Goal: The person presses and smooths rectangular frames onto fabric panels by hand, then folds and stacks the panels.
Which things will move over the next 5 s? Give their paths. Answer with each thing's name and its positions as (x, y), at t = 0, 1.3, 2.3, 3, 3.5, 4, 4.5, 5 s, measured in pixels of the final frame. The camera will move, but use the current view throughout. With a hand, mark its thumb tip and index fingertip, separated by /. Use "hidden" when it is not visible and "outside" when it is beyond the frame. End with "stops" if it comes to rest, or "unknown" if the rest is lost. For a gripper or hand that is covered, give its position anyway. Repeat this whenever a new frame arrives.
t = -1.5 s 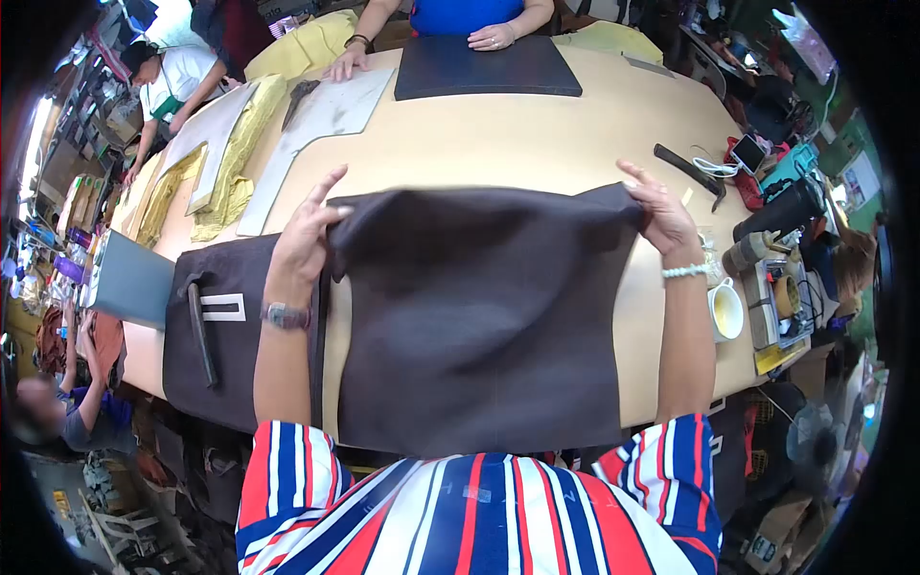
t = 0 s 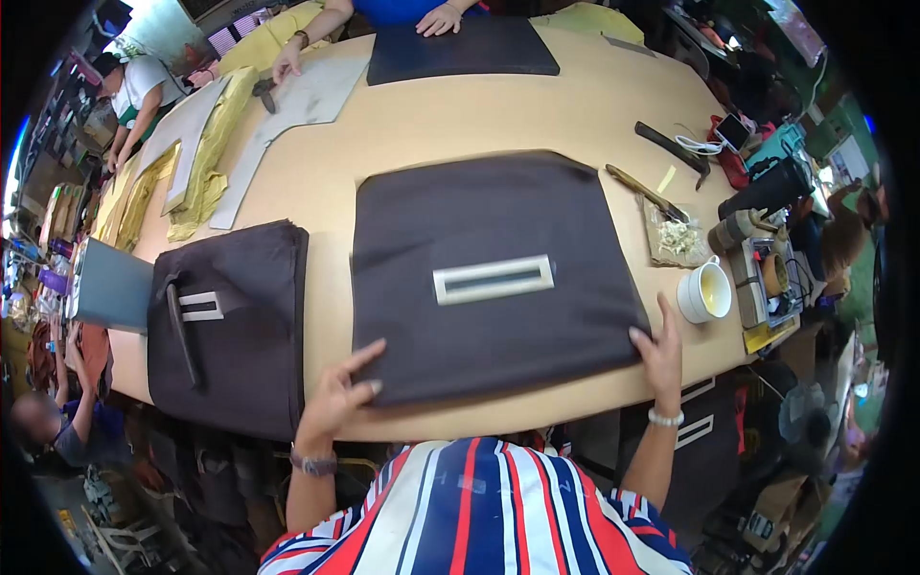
dark fabric panel with white rectangular frame: (492, 285) (487, 264) (485, 267) (508, 284) (485, 268) (505, 272) (749, 406) (704, 499)
left hand: (378, 387)/(381, 346) (376, 190)/(377, 184) (426, 350)/(399, 300) (405, 330)/(388, 296) (388, 214)/(351, 198) (367, 215)/(372, 186) (585, 334)/(608, 328) (652, 504)/(663, 502)
right hand: (636, 327)/(662, 287) (586, 169)/(622, 141) (568, 168)/(606, 140) (625, 282)/(655, 246) (586, 204)/(627, 180) (607, 202)/(649, 182) (738, 435)/(755, 422) (746, 513)/(762, 498)

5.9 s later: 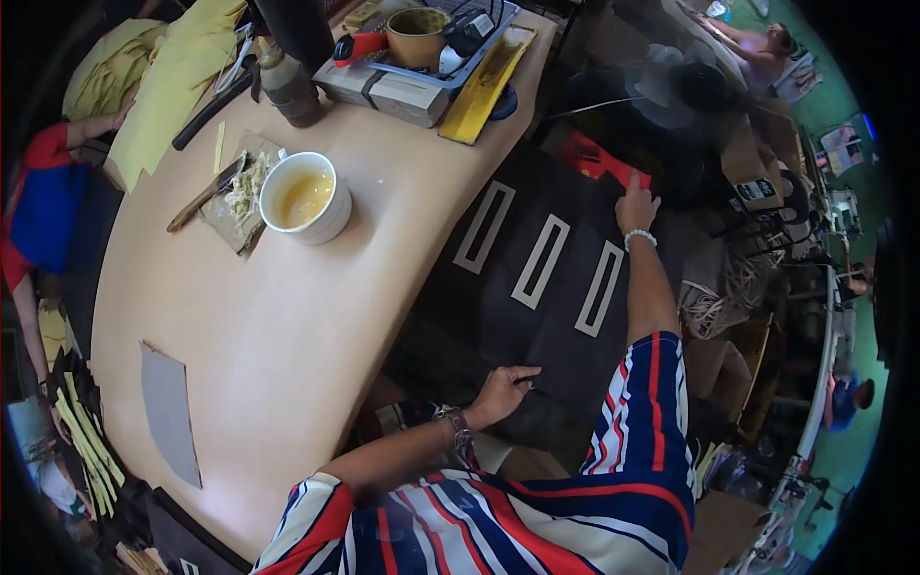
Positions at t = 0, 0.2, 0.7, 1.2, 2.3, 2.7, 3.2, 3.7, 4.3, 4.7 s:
dark fabric panel with white rectangular frame: (582, 338) (575, 338) (567, 367) stops
gray curved template: (170, 411) (170, 411) (170, 411) (170, 411) (184, 543) outside stops
dark fabric panel with white rectangular frame: (187, 543) (187, 543) (187, 543) (187, 543) (187, 543) (187, 543) outside outside (214, 571) outside
left hand: (530, 382)/(539, 366) (517, 382)/(525, 369) (517, 417)/(517, 388) (233, 450)/(211, 419) (218, 516)/(200, 511) (195, 544)/(191, 547) (195, 545)/(194, 546) (195, 547)/(191, 547) outside outside
right hand: (623, 198)/(632, 170) (621, 207)/(632, 180) (593, 203)/(624, 187) (335, 295)/(332, 235) (163, 463)/(139, 439) (166, 525)/(148, 508) (162, 530)/(149, 513) (165, 524)/(151, 502) (179, 553)/(145, 516) (170, 572)/(142, 540)

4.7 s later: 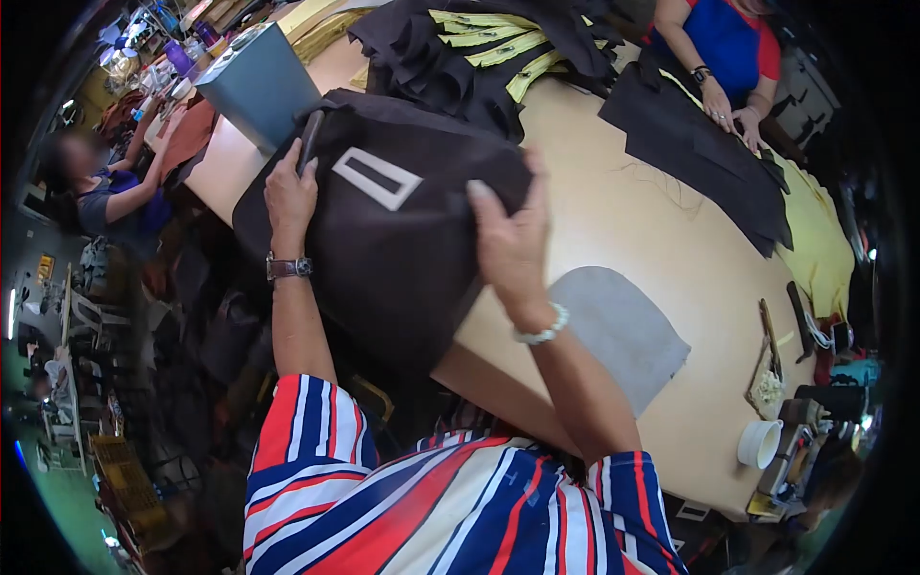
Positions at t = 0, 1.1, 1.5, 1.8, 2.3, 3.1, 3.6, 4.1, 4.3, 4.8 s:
dark fabric panel with white rectangular frame: (395, 237) (424, 288) (435, 299) (509, 312) (570, 340) (631, 387) (611, 375) (589, 363) (591, 371) (590, 357)
dark fabric panel with white rectangular frame: hidden (429, 154) (429, 154) (429, 154) (429, 154) (429, 154) (429, 154) (409, 267) (410, 266) (400, 251)
dark-handled hammer: (306, 148) (316, 140) (328, 142) (333, 142) (321, 170) (321, 170) (321, 170) (316, 162) (321, 153) (328, 138)
left hand: (312, 158)/(296, 138) (324, 148)/(310, 124) (326, 150)/(327, 122) (327, 152)/(326, 126) (549, 243)/(532, 186) (561, 373)/(555, 319) (477, 286)/(482, 260) (363, 154)/(334, 142) (369, 152)/(347, 148) (346, 140)/(336, 139)
right hand: (477, 187)/(527, 147) (558, 280)/(595, 244) (575, 301)/(613, 264) (660, 351)/(684, 329) (664, 383)/(720, 384) (722, 422)/(748, 443) (699, 429)/(733, 445) stops

